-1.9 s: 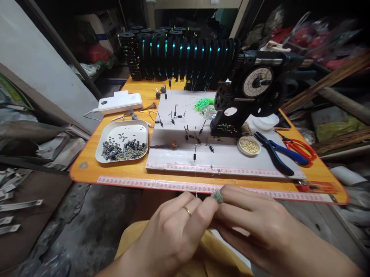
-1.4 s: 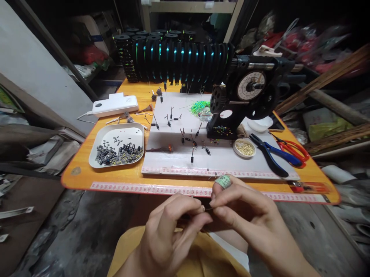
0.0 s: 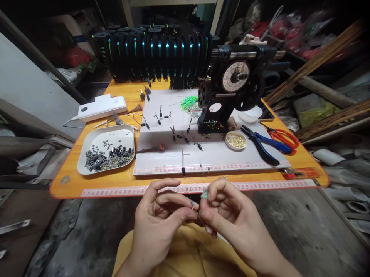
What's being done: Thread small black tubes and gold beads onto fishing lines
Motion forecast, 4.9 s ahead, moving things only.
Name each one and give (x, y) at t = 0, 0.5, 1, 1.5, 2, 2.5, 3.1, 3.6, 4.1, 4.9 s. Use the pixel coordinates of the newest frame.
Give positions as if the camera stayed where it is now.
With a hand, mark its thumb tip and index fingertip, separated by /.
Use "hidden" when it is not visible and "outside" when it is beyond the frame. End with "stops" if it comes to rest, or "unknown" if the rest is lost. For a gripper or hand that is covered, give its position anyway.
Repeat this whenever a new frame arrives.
fishing line with black sinker tube: (183, 171) (191, 177) (187, 155) (192, 160) (197, 160) (202, 160) (197, 155) (193, 164) (190, 166) (178, 162)
left hand: (194, 206)/(176, 185) (189, 221)/(215, 216) (192, 181)/(210, 173) (181, 180)/(188, 165) (195, 172)/(209, 161) (207, 182)/(221, 176) (208, 184)/(216, 184) (199, 187)/(212, 180) (194, 183)/(209, 178) (182, 178)/(190, 184)
right hand: (199, 208)/(210, 205) (189, 220)/(203, 202) (198, 173)/(201, 174) (212, 188)/(212, 188) (218, 181)/(228, 184) (220, 175)/(225, 166) (231, 182)/(230, 182) (219, 181)/(227, 168) (211, 179)/(219, 164) (209, 178)/(193, 168)

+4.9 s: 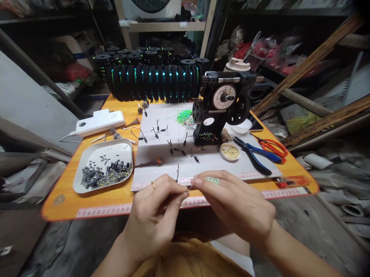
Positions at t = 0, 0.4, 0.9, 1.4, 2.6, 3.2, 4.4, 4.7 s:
fishing line with black sinker tube: (177, 178) (174, 178) (173, 174) (177, 175) (173, 172) (172, 178) (173, 177) (169, 178)
left hand: (181, 194)/(189, 200) (183, 191)/(190, 195) (184, 190)/(190, 193) (191, 194)/(197, 194) (183, 188)/(184, 197) (180, 197)/(188, 197) (178, 196)/(179, 191) (175, 199)/(181, 198)
right hand: (207, 193)/(191, 185) (211, 196)/(204, 188) (209, 205)/(198, 204) unknown

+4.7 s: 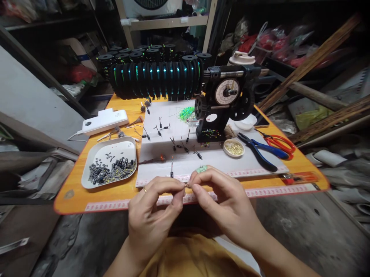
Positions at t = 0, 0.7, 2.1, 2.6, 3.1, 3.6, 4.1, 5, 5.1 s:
fishing line with black sinker tube: (172, 174) (180, 176) (182, 161) (183, 161) (186, 161) (191, 162) (193, 161) (203, 175) (198, 169)
left hand: (177, 194)/(183, 193) (184, 191)/(184, 194) (177, 176)/(181, 179) (178, 177)/(181, 179) (176, 179)/(180, 180) (175, 179)/(180, 179) (175, 177)/(180, 179) (214, 182)/(218, 191) (213, 177)/(214, 183)
right hand: (194, 187)/(193, 194) (188, 196)/(191, 201) (196, 175)/(193, 178) (197, 176)/(194, 178) (204, 175)/(200, 176) (212, 176)/(208, 176) (211, 175)/(209, 178) (212, 208)/(218, 218) (214, 209)/(221, 220)

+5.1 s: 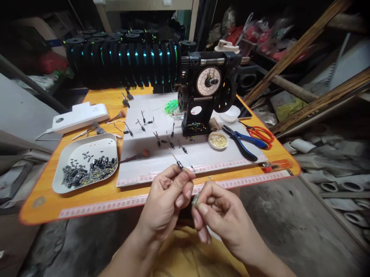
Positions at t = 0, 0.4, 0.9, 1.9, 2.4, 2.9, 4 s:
red-handled scissors: (260, 135) (260, 135) (260, 135) (231, 236) (228, 238) (267, 131) (254, 131)
fishing line with black sinker tube: (180, 165) (183, 171) (182, 167) (180, 180) (178, 183) (176, 176) (179, 152)
left hand: (193, 172)/(195, 178) (196, 190)/(199, 195) (199, 168)/(201, 175) (191, 183)/(198, 191) (190, 185)/(198, 195) (182, 187)/(193, 198) (148, 163)/(158, 149)
right hand: (194, 204)/(202, 214) (197, 207)/(197, 209) (211, 219)/(200, 228) (219, 251)/(201, 232) (209, 250)/(196, 241) (257, 128)/(263, 126) (175, 168)/(174, 176)

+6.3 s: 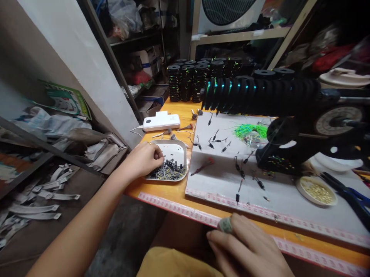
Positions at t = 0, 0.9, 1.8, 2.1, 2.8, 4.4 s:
fishing line with black sinker tube: (238, 198) (244, 197) (247, 200) (247, 201) (245, 202) (255, 194)
small black tube: hidden (233, 239) (236, 248) (240, 253) (242, 256) hidden
left hand: (161, 158)/(161, 162) (239, 244)/(234, 236) (246, 251)/(236, 247) (252, 258)/(242, 254) (250, 260)/(243, 258) (260, 257)/(247, 252)
right hand: (221, 237)/(210, 240) (247, 260)/outside (250, 273)/outside (251, 271)/outside (250, 270)/outside (335, 187)/(321, 189)

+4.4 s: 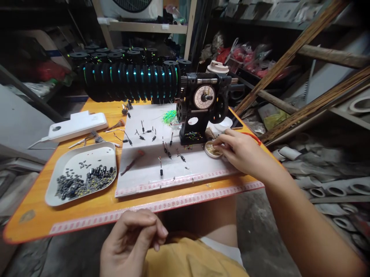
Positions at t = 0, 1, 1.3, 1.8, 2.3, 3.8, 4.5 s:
fishing line with black sinker tube: (161, 172) (162, 177) (158, 177) (161, 176) (162, 176) (171, 188) (170, 180)
gold bead: hidden (185, 224) (185, 225) (180, 228) (176, 233) (171, 218) (174, 203)
left hand: (160, 224)/(155, 225) (178, 231)/(165, 206) (171, 229)/(158, 205) (169, 229)/(157, 205) (176, 235)/(168, 217) (170, 226)/(166, 212) (166, 200)/(168, 196)
right hand: (218, 144)/(214, 148) (195, 223)/(188, 228) (193, 225)/(189, 233) (190, 226)/(182, 233) (181, 227)/(178, 239) (176, 213)/(190, 206) (181, 196)/(179, 195)

